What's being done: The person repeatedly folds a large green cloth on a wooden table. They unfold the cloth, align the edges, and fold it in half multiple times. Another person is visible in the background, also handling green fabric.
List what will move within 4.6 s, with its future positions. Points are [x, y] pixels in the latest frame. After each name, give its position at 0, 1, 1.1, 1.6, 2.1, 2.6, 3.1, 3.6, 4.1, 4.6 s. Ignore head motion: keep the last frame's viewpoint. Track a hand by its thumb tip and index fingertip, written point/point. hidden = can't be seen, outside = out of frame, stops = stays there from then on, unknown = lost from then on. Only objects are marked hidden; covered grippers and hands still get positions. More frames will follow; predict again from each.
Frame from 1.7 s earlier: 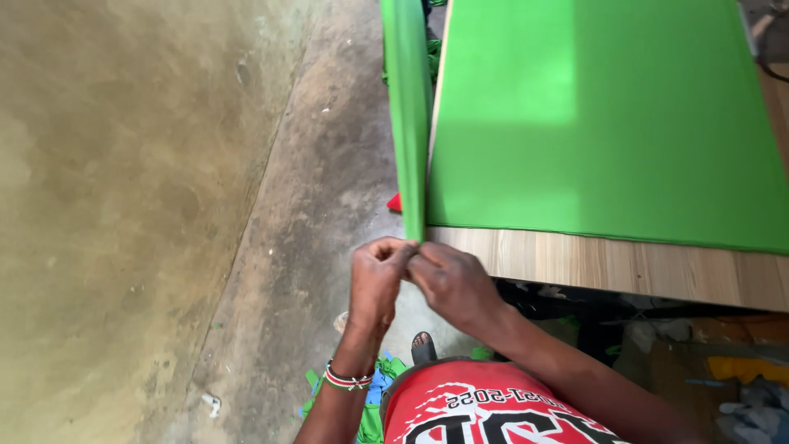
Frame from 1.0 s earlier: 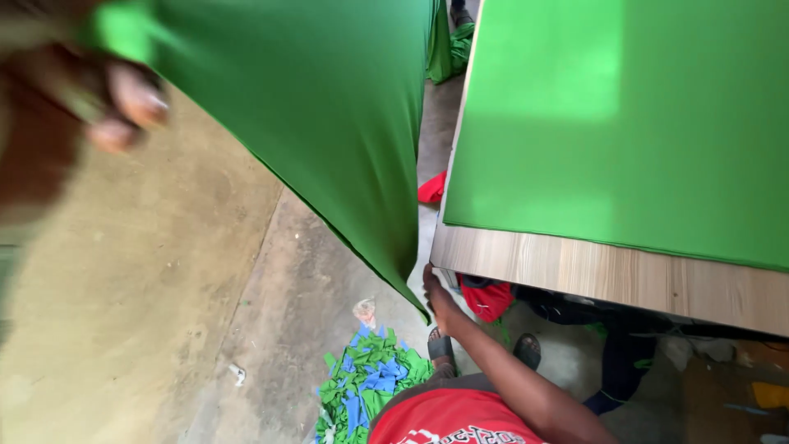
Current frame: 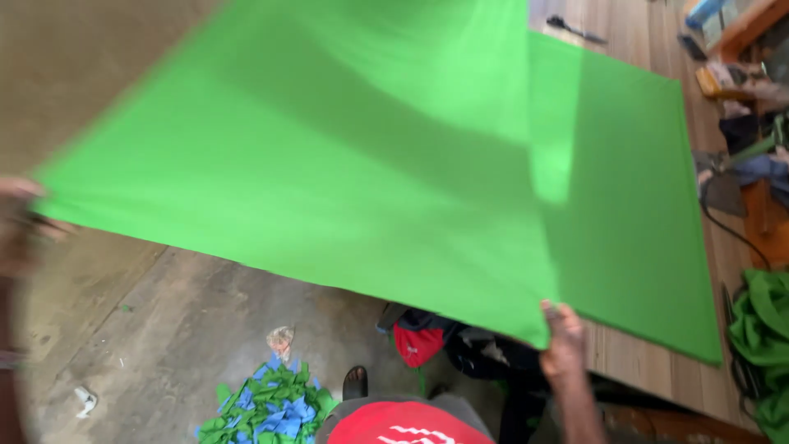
green cloth sheet: [357, 154] [595, 203] [595, 206] [591, 211] [586, 219] [582, 224] [580, 230] [585, 234] [590, 231] [598, 204]
right hand: [545, 309]/[553, 307] [703, 338]/[703, 341] [704, 337]/[706, 340] [717, 345]/[723, 349] [718, 353]/[726, 355] [714, 354]/[723, 359] [711, 358]/[720, 363] [717, 360]/[726, 364] stops

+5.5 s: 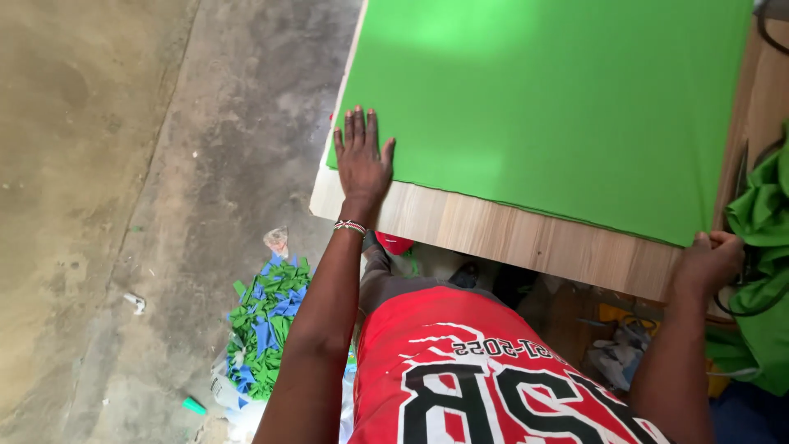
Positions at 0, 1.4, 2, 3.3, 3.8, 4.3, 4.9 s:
green cloth sheet: [542, 105] [556, 49] [556, 45] [559, 43] [559, 13] outside outside
left hand: [392, 140]/[369, 111] [354, 140]/[352, 143] stops
right hand: [703, 236]/[712, 239] [713, 244]/[714, 245] stops

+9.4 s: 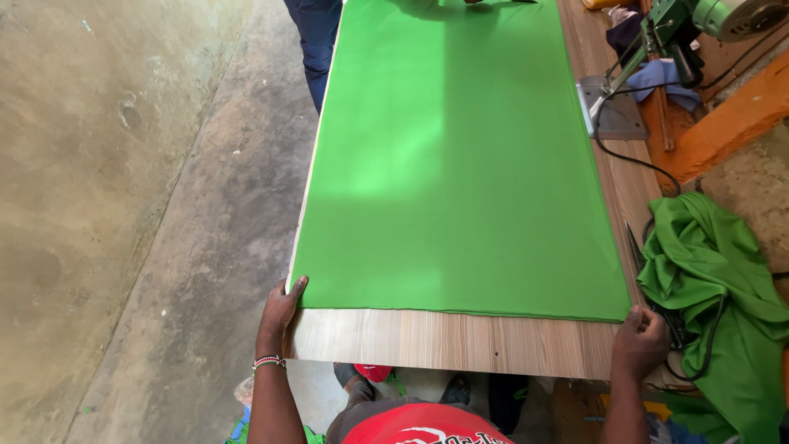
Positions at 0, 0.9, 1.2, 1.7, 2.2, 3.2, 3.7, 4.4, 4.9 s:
green cloth sheet: [454, 142] [456, 137] [456, 137] [453, 143] [446, 138] [433, 155] stops
left hand: [304, 277]/[303, 280] [305, 277]/[306, 279] [304, 277]/[305, 278] [305, 277]/[304, 279] [302, 274]/[300, 274] [288, 270]/[292, 269] [288, 290]/[288, 282] [287, 310]/[284, 308] [288, 315]/[288, 304]
right hand: [638, 310]/[639, 313] [638, 311]/[638, 314] [639, 312]/[639, 315] [614, 336]/[628, 344] [524, 325]/[539, 327] unknown

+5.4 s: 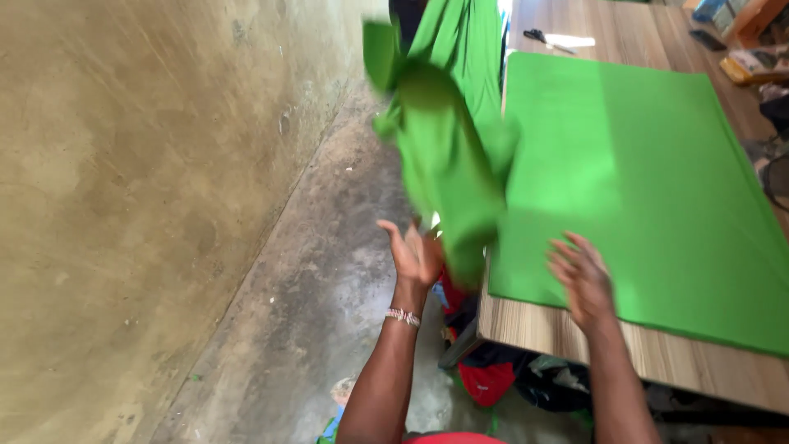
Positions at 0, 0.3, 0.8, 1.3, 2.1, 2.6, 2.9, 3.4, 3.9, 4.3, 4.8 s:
green cloth sheet: [446, 142] [445, 179] [414, 255] [425, 263] [449, 252] [452, 196] [463, 202] [488, 207] [464, 194] [454, 178] [474, 176]
left hand: [378, 220]/[421, 206] [395, 253]/[428, 244] [338, 346]/[361, 336] [315, 315]/[328, 310] [351, 292]/[346, 286] [461, 304]/[456, 302] [439, 305]/[439, 292] [398, 291]/[401, 280] [359, 286]/[358, 287] [467, 282]/[466, 289] [471, 297]/[472, 300]
right hand: [575, 247]/[571, 235] [485, 244]/[484, 248] [566, 307]/[557, 307] [532, 403]/[528, 382] [558, 415]/[550, 404] [461, 361]/[463, 367] [480, 341]/[474, 339] [596, 308]/[593, 311] [588, 309]/[586, 300] [468, 304]/[472, 302] [485, 303]/[480, 298]

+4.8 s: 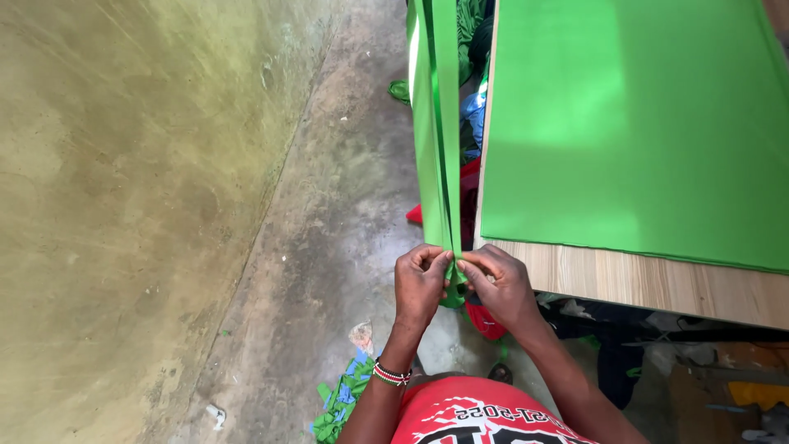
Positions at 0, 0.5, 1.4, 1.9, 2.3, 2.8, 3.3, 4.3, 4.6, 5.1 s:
green cloth sheet: [438, 130] [434, 142] [427, 170] [434, 153] [437, 145] [273, 82] [289, 107] [652, 73] [664, 73] [634, 81]
left hand: [450, 255]/[452, 258] [449, 247]/[454, 242] [437, 256]/[444, 248] [437, 256]/[439, 260] [399, 188]/[400, 197] unknown
right hand: [461, 261]/[456, 256] [461, 256]/[459, 249] [444, 266]/[442, 260] [437, 276]/[443, 283] [455, 250]/[446, 253] [397, 275]/[396, 277] [512, 269]/[510, 273] outside outside outside

